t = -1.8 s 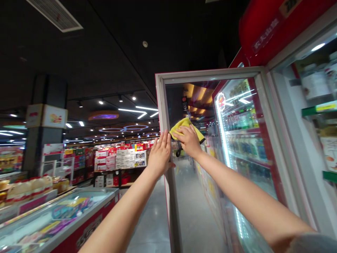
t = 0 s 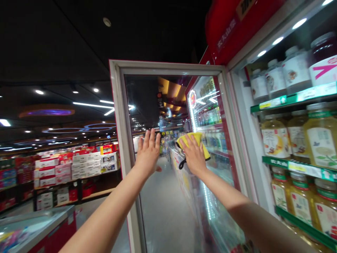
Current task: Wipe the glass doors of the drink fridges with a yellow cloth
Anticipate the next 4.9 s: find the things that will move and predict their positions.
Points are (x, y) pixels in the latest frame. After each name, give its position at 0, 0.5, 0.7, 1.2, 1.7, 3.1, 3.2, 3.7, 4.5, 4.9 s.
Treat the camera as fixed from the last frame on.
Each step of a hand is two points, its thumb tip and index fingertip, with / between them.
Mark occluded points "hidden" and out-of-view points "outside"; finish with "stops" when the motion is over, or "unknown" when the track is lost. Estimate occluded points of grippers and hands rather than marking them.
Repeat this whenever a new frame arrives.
yellow cleaning cloth: (194, 145) (207, 134) (224, 123) (222, 123) (227, 132) (195, 148) (199, 151) (184, 154) (160, 178) (162, 178)
left hand: (158, 168)/(159, 135) (189, 156)/(187, 131) (192, 151)/(189, 130) (187, 159)/(186, 130) (198, 155)/(204, 141) (159, 171)/(162, 146) (160, 174)/(161, 147) (149, 182)/(149, 154) (137, 191)/(137, 159) unknown
right hand: (190, 147)/(181, 135) (203, 136)/(197, 124) (216, 126)/(213, 115) (215, 126)/(212, 114) (223, 134)/(218, 122) (189, 152)/(182, 141) (190, 155)/(183, 145) (175, 160)/(166, 153) (150, 185)/(141, 186) (154, 187)/(144, 186)

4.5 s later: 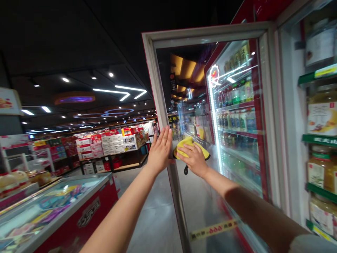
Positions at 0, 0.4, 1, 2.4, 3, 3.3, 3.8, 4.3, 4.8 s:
yellow cleaning cloth: (191, 148) (192, 148) (198, 143) (248, 143) (267, 142) (270, 158) (254, 154) (236, 158) (211, 164)
right hand: (182, 154)/(174, 153) (185, 155)/(176, 154) (196, 150)/(184, 143) (241, 147)/(235, 136) (261, 146)/(254, 136) (262, 160)/(257, 150) (247, 156)/(243, 148) (233, 160)/(226, 152) (209, 168)/(202, 160)

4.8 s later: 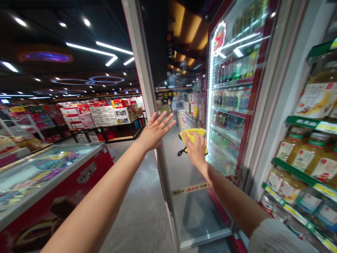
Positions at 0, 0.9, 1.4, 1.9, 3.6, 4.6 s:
yellow cleaning cloth: (194, 139) (180, 147) (180, 158) (188, 162) (225, 163) (245, 154)
left hand: (159, 144)/(175, 122) (159, 144)/(172, 124) (159, 144)/(170, 131) (167, 154)/(176, 144) (175, 159)/(189, 148) (174, 161)/(189, 151)
right hand: (192, 142)/(186, 135) (174, 152)/(167, 148) (175, 161)/(168, 159) (184, 163)/(175, 161) (220, 158)/(225, 148) (241, 155)/(243, 147)

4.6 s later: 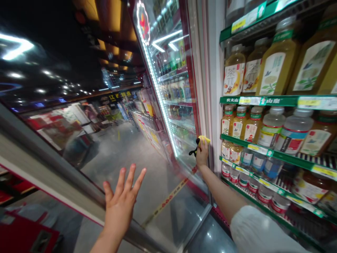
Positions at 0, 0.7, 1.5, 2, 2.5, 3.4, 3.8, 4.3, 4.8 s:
yellow cleaning cloth: (203, 143) (183, 175) (150, 212) (152, 211) (162, 190) (152, 184) (170, 166) (159, 170) (144, 186)
left hand: (129, 193)/(145, 172) (120, 201)/(135, 182) (122, 207)/(137, 192) (125, 211)/(139, 191) (126, 216)/(140, 196) (125, 206)/(139, 189) (121, 190)/(133, 178) (123, 179)/(133, 169) (125, 181)/(132, 171)
right hand: (200, 146)/(200, 138) (178, 173)/(181, 161) (141, 219)/(131, 213) (147, 219)/(138, 211) (157, 192)/(155, 179) (151, 187)/(148, 175) (168, 169)/(166, 158) (157, 173)/(154, 164) (139, 189)/(138, 184)

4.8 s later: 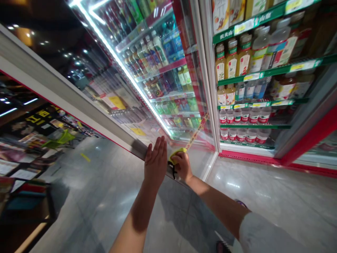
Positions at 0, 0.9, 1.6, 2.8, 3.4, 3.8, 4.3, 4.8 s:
yellow cleaning cloth: (178, 157) (188, 142) (203, 132) (205, 136) (207, 119) (208, 112) (211, 114) (210, 120)
left hand: (163, 155)/(168, 140) (173, 164)/(174, 150) (192, 169)/(197, 157) (199, 160)/(203, 151) (205, 159)/(207, 151) (213, 161)/(210, 151) (210, 160)/(210, 151) (204, 159)/(206, 151)
right hand: (175, 161)/(170, 159) (189, 146)/(184, 142) (199, 138)/(199, 129) (201, 138)/(198, 132) (205, 123)/(201, 117) (206, 114)/(204, 107) (208, 114)/(207, 107) (207, 122)/(205, 115)

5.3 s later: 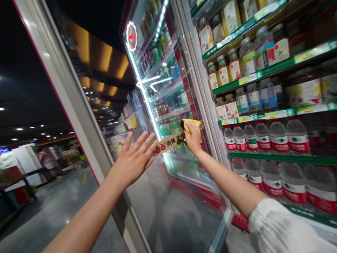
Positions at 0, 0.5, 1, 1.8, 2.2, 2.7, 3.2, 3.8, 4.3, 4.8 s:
yellow cleaning cloth: (192, 129) (167, 154) (154, 186) (166, 179) (185, 163) (166, 170) (172, 160) (202, 148) (206, 143) (211, 144)
left hand: (154, 155)/(159, 143) (132, 163)/(144, 154) (133, 163)/(142, 155) (135, 162)/(144, 154) (141, 183)/(153, 166) (137, 188)/(150, 172) (140, 190)/(147, 173) (182, 168)/(182, 153) (194, 155)/(194, 142) (200, 155)/(201, 143)
right hand: (188, 134)/(185, 125) (163, 162)/(155, 153) (147, 195)/(132, 194) (162, 187)/(148, 183) (178, 170)/(169, 159) (165, 176)/(157, 176) (172, 170)/(161, 161) (199, 153)/(192, 143) (202, 144)/(197, 135) (209, 147)/(203, 137)

